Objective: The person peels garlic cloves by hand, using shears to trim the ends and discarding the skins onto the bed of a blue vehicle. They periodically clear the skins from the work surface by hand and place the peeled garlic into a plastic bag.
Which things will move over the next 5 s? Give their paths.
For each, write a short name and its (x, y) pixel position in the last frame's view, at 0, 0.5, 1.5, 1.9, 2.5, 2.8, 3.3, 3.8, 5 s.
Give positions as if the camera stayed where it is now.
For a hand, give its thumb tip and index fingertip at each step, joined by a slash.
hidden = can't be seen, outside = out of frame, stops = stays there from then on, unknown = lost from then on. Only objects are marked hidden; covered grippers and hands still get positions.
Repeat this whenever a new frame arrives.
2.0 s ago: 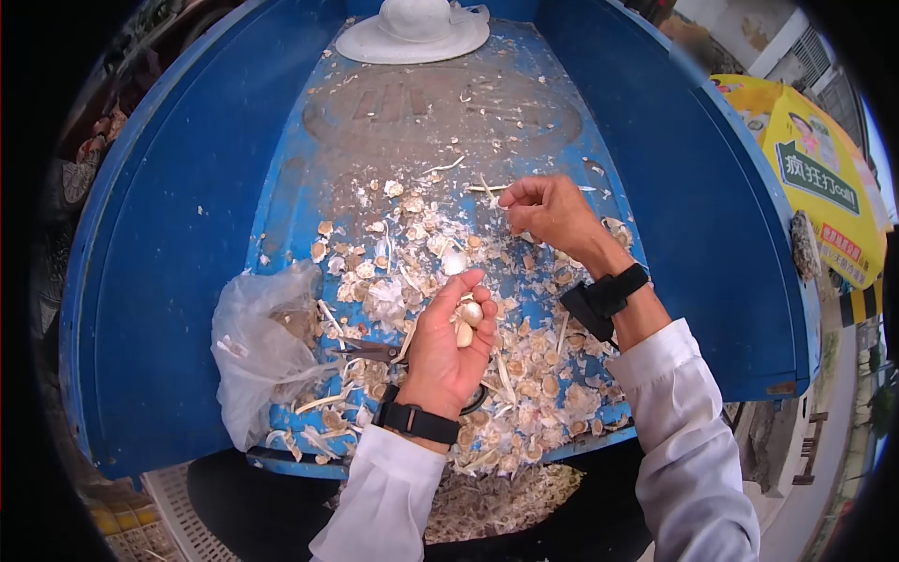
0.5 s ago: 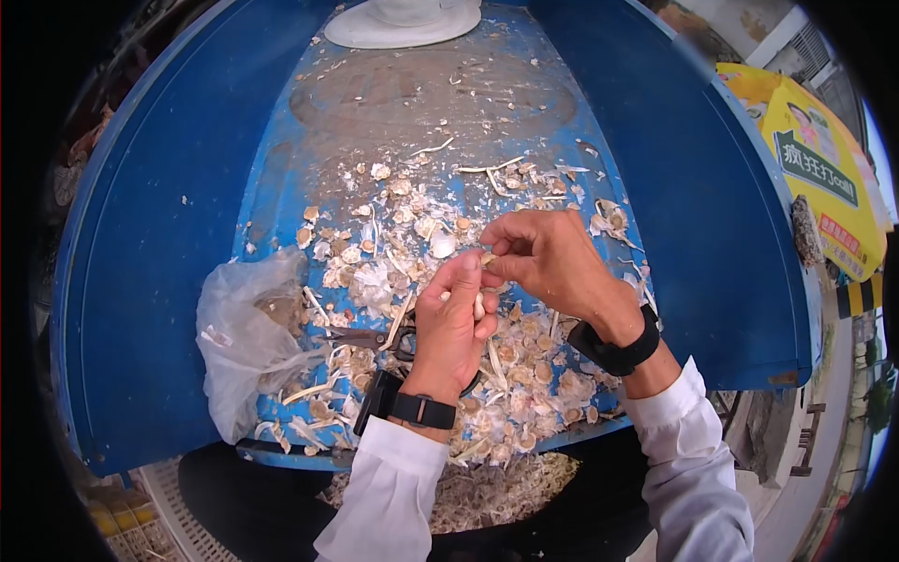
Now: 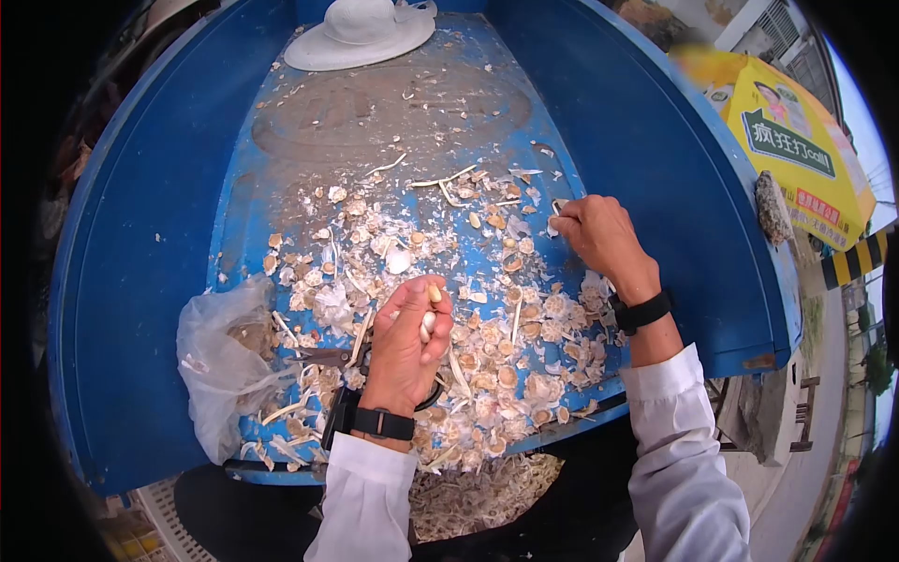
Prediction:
handful of peeled garlic cloves: (428, 320) (423, 325) (420, 320) (429, 346) (695, 478) hidden hidden hidden hidden
black-handled shears: (358, 358) (358, 358) (358, 358) (358, 358) (358, 358) (358, 358) (358, 358) (361, 352) (797, 303)
left hand: (418, 281)/(438, 290) (412, 284)/(432, 290) (401, 276)/(420, 294) (412, 299)/(440, 301) (720, 445)/(706, 445) (728, 453)/(700, 438) (257, 484)/(264, 470) (235, 390)/(224, 353) (156, 338)/(157, 316)
right hand: (554, 225)/(555, 224) (498, 217)/(499, 213) (510, 248)/(510, 242) (530, 362)/(518, 335) outside outside (645, 546)/(646, 539) (391, 388)/(377, 379) (805, 327)/(803, 295)

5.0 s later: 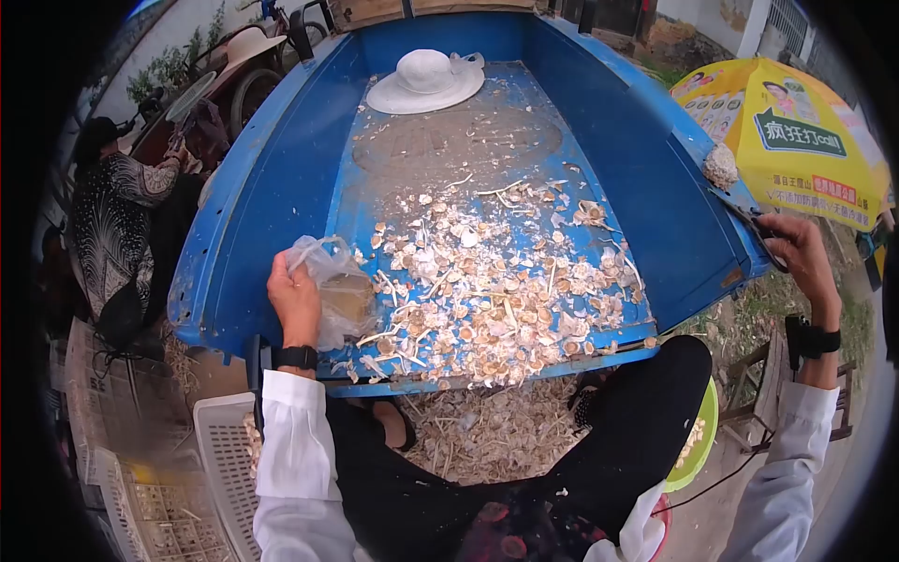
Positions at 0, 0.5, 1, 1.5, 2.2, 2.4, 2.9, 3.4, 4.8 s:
translucent plastic bag: (334, 295) (299, 272) (327, 285) (365, 316) (245, 258) (246, 270) (297, 291) (328, 300) (337, 288)
pile of garlic skins: (492, 288) (492, 288) (492, 288) (492, 288) (497, 291) (496, 290) (538, 268) (569, 271) (522, 400)
left hand: (295, 262)/(298, 250) (245, 204)/(259, 193) (285, 235)/(294, 225) (367, 290)/(359, 261) (198, 228)/(208, 209) (202, 239)/(214, 223) (274, 267)/(275, 258) (306, 273)/(304, 272) (541, 410)/(532, 372)
right hand: (769, 247)/(761, 222) (616, 309)/(617, 279) (378, 329)/(365, 284) (334, 257)/(328, 264) (311, 349)/(315, 315) (325, 346)/(332, 309) (405, 308)/(411, 274) (427, 245)/(440, 216) (536, 410)/(539, 374)

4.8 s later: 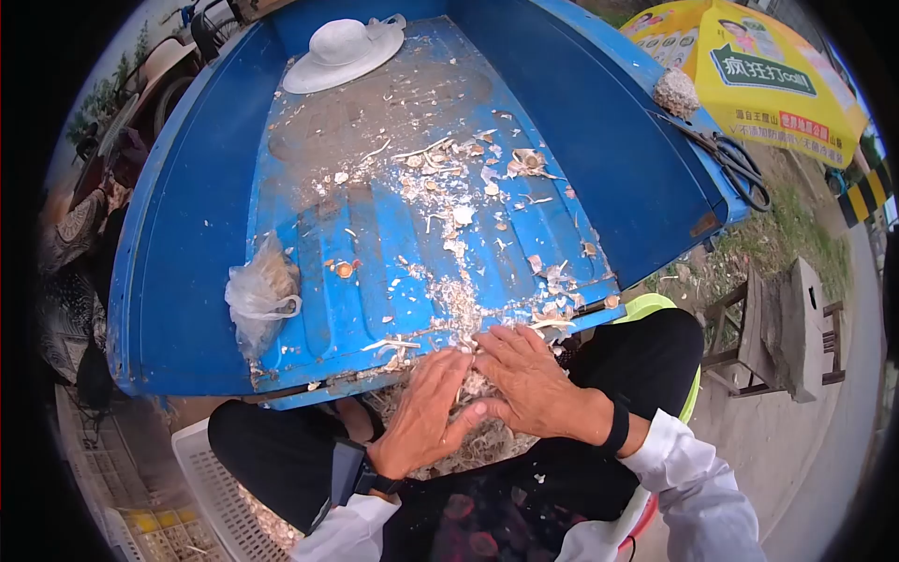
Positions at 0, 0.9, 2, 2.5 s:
pile of garlic skins: (475, 382) (456, 412) stops
left hand: (483, 405)/(468, 360) (376, 357)/(364, 336) (328, 242)/(307, 223) (344, 160)/(322, 153)
right hand: (481, 403)/(479, 360) (541, 293)/(545, 286) (518, 167)/(532, 146) (475, 140)/(495, 125)

